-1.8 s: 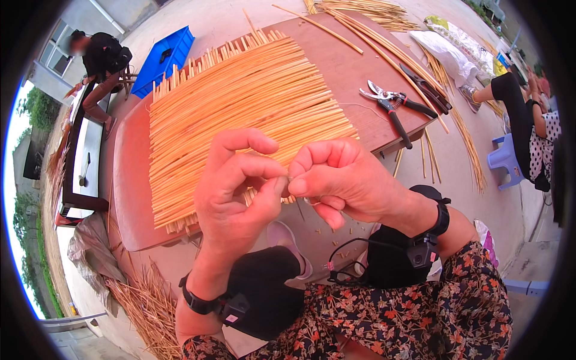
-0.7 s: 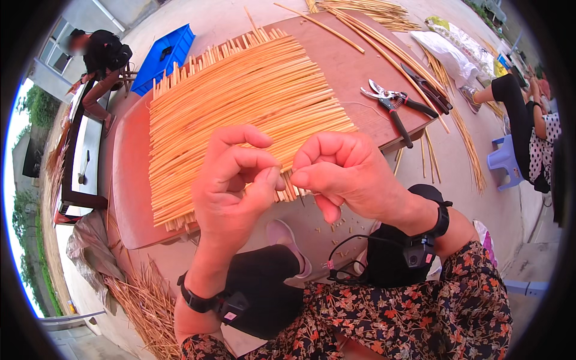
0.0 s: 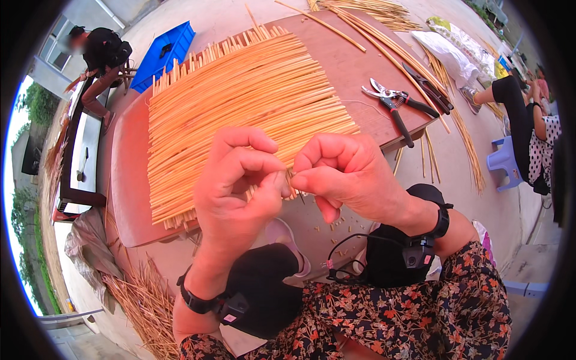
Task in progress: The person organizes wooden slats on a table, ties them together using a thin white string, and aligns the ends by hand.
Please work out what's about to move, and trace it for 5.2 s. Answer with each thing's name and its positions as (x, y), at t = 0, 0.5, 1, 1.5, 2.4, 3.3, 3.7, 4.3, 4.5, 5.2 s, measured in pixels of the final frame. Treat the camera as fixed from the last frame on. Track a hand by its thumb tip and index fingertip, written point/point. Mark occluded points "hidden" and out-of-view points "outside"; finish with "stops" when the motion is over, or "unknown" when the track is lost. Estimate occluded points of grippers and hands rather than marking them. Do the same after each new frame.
thin metal needle: (302, 198) (300, 198) (297, 202) (292, 183) (282, 150) (284, 157) (292, 158) (290, 157) (293, 154) (308, 158)
long thin white string: (290, 175) (292, 173) (288, 177) (305, 180) (338, 237) (312, 200) (311, 191) (310, 196) (308, 164) (317, 162)
left hand: (278, 175)/(282, 173) (283, 174)/(285, 166) (280, 178)/(284, 175) (293, 181)/(294, 170) (288, 160)/(282, 159) (288, 167)/(289, 164) (290, 177)/(295, 157) (290, 168)/(290, 164) (293, 168)/(298, 163) (308, 172)/(311, 163)
right hand: (300, 180)/(302, 181) (300, 173)/(301, 180) (295, 180)/(296, 187) (305, 157)/(301, 163) (406, 327)/(391, 320) (324, 178)/(324, 177) (316, 174)/(319, 172) (309, 174)/(306, 171) (319, 164)/(319, 162) (330, 155)/(332, 155)

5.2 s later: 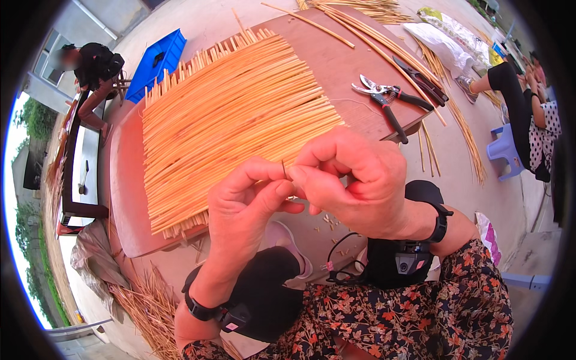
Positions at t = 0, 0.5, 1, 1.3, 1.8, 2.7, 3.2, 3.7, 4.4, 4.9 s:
thin metal needle: (284, 170) (285, 173) (285, 175) (285, 176) (283, 177) (284, 179) (285, 179) (282, 173) (280, 195) (279, 212)
long thin white string: (291, 175) (290, 196) (289, 198) (289, 200) (286, 200) (287, 203) (286, 175) (282, 172) (283, 170) (290, 207)
left hand: (285, 185)/(288, 175) (284, 188)/(287, 178) (284, 190)/(289, 177) (284, 191)/(289, 178) (282, 191)/(286, 178) (283, 192)/(287, 182) (284, 195)/(288, 183) (281, 192)/(286, 179) (284, 193)/(286, 178) (264, 185)/(264, 173)
right hand: (304, 168)/(306, 168) (300, 169)/(305, 169) (299, 170)/(304, 169) (298, 171)/(304, 170) (293, 178)/(301, 175) (296, 177)/(302, 176) (298, 176)/(302, 172) (292, 179)/(294, 174) (288, 177)/(287, 177) (280, 186)/(281, 194)

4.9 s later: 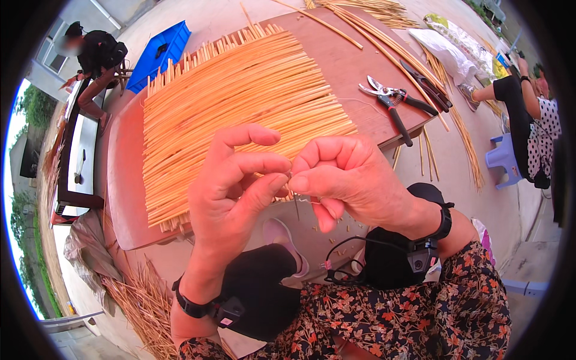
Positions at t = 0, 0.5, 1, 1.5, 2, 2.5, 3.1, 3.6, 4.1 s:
long thin white string: (307, 201) (279, 188) (284, 186) (282, 190) (299, 328) outside outside (317, 342) (279, 308)
left hand: (280, 178)/(281, 165) (265, 177)/(269, 171) (271, 180)/(274, 166) (274, 186)/(272, 167) (279, 306)/(279, 308) (253, 355)/(256, 353) outside outside (173, 335)/(175, 334)
right hand: (298, 178)/(298, 188) (293, 186)/(294, 193) (294, 188)/(295, 196) (288, 193)/(291, 199) (333, 347)/(317, 339) outside (466, 312)/(454, 323) (469, 236)/(459, 242) (479, 166)/(475, 169)

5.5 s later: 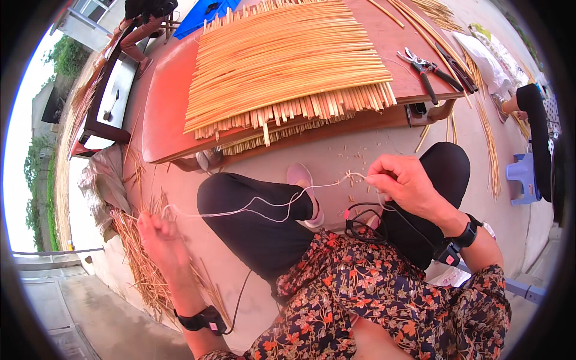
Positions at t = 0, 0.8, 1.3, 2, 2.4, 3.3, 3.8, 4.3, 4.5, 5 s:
long thin white string: (268, 203) (347, 161) (356, 157) (353, 175) (362, 173) (407, 185) (412, 114) (410, 69) (416, 53) (390, 42)
left hand: (161, 210)/(166, 207) (323, 153)/(325, 160) (332, 169)/(331, 175) (335, 163)/(331, 172) (336, 169)/(333, 178) (400, 158)/(392, 136) (361, 45)/(359, 26) (376, 56)/(371, 35) (375, 56)/(373, 35) (370, 59)/(365, 40)
right hand: (368, 180)/(371, 183) (373, 167)/(364, 178) (388, 151)/(381, 157) (366, 190)/(376, 189) (385, 179)/(392, 176) (411, 158)/(404, 160) (416, 105)/(413, 109) (413, 75)/(417, 74) (408, 64)/(416, 62) (364, 18)/(365, 13)

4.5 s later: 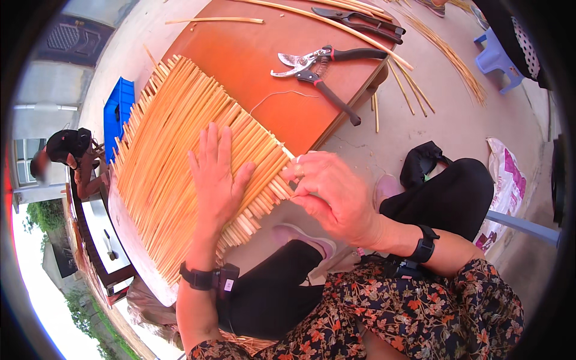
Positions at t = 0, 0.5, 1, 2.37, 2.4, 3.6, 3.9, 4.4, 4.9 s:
long thin white string: (290, 156) (253, 118) (235, 108) hidden hidden hidden hidden hidden (221, 111)
left hand: (250, 166)/(226, 131) (250, 167)/(227, 138) (252, 159)/(224, 129) (145, 254)/(135, 251) (145, 255)/(134, 252) (133, 235)/(124, 232) (135, 234)/(125, 230) (135, 227)/(125, 224) (138, 201)/(127, 198)
right hand: (287, 201)/(294, 195) (192, 134)/(188, 120) (193, 119)/(194, 113) (176, 171)/(167, 157) (176, 171)/(168, 159) (170, 179)/(158, 166) (174, 182)/(166, 171) (166, 177)/(165, 173) (183, 133)/(181, 123)

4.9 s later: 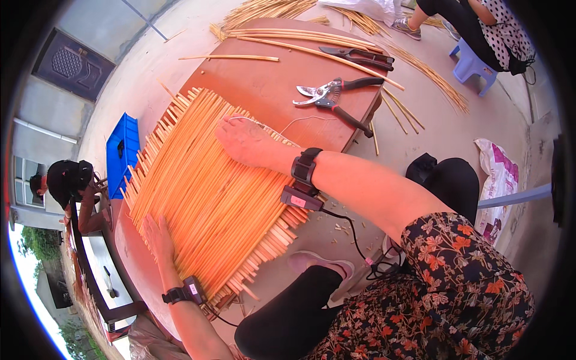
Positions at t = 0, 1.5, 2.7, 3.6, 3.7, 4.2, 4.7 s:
long thin white string: (261, 126) (232, 114) (198, 133) (200, 136) hidden hidden hidden
left hand: (161, 218)/(146, 216) (162, 210)/(149, 206) (155, 233)/(142, 230) (176, 217)/(159, 210) (195, 219)/(174, 206) (244, 228)/(218, 201) (228, 240)/(210, 213)
right hand: (224, 144)/(222, 135) (201, 137)/(198, 126) (188, 155)/(185, 149) (186, 159)/(187, 153) (192, 157)/(190, 151) (202, 155)/(196, 149) (200, 155)/(197, 148)

